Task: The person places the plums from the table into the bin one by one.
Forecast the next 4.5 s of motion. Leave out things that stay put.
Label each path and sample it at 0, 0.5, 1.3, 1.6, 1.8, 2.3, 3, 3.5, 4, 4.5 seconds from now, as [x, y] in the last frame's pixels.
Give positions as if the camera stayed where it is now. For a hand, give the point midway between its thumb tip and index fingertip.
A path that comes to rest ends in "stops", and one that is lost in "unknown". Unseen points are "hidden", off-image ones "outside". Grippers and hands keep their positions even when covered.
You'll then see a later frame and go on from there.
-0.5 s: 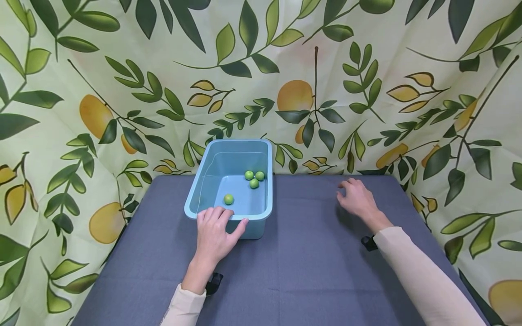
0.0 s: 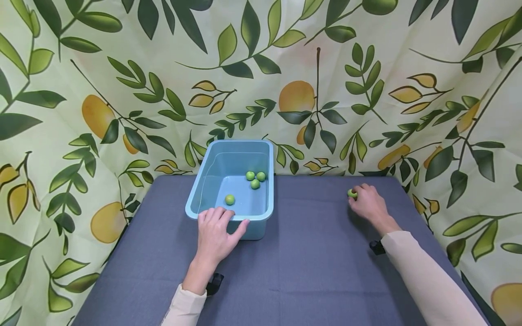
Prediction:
dark red plum: hidden [357, 200] [356, 200] [356, 203] [355, 204] [355, 204] [350, 202] [344, 202] [336, 200] [327, 198]
right hand: [356, 196] [360, 203] [358, 204] [359, 208] [358, 208] [354, 206] [348, 204] [342, 202] [333, 200] [324, 198]

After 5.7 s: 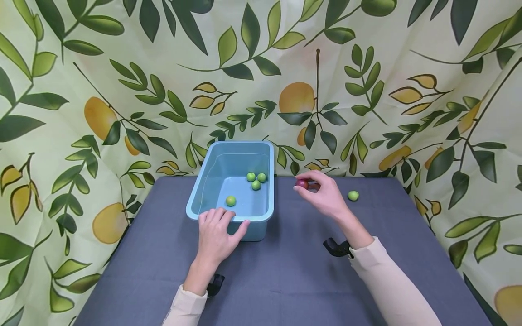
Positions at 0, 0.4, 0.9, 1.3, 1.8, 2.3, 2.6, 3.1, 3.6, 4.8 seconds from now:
dark red plum: [302, 184] [295, 183] [285, 183] [275, 184] [266, 184] [265, 184] stops
right hand: [299, 185] [292, 184] [280, 183] [271, 185] [261, 185] [260, 185] [262, 185] [274, 183] [285, 187] [316, 193]

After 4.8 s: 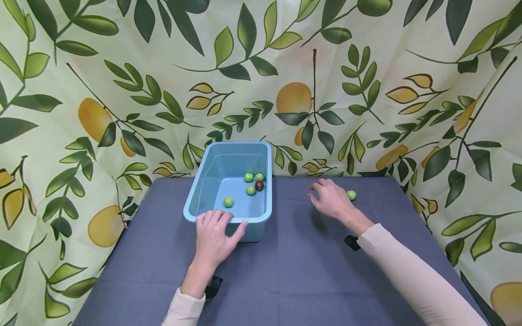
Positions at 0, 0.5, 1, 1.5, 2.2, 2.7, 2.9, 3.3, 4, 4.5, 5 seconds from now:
green plum: [352, 195] [350, 195] [349, 195] [347, 195] [346, 201] [344, 203] [342, 203] [339, 204] [331, 206] [324, 206] [318, 206]
right hand: [314, 193] [333, 191] [345, 192] [350, 194] [349, 202] [347, 205] [343, 205] [340, 205] [331, 206] [324, 207] [319, 207]

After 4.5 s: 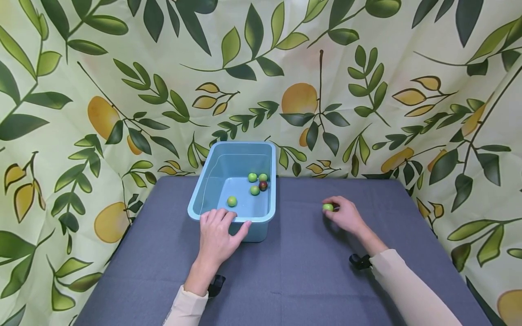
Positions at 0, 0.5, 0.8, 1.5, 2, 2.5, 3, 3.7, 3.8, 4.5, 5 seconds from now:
green plum: [328, 207] [323, 208] [320, 207] [312, 203] [306, 200] [300, 196] [292, 192] [278, 190] [277, 190] [266, 190] [263, 196]
right hand: [328, 208] [323, 208] [319, 207] [311, 204] [304, 202] [297, 198] [289, 193] [274, 191] [273, 191] [261, 192] [262, 193]

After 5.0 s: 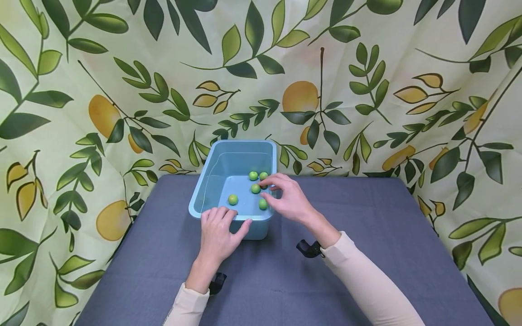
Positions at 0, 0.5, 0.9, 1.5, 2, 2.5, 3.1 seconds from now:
light blue plastic bin: [237, 188] [237, 188] [235, 189] [227, 188] [219, 189] [211, 187] hidden
left hand: [245, 222] [245, 222] [243, 222] [233, 222] [225, 221] [213, 221] unknown
right hand: [263, 192] [275, 191] [283, 194] [299, 204] [310, 210] [322, 213] unknown

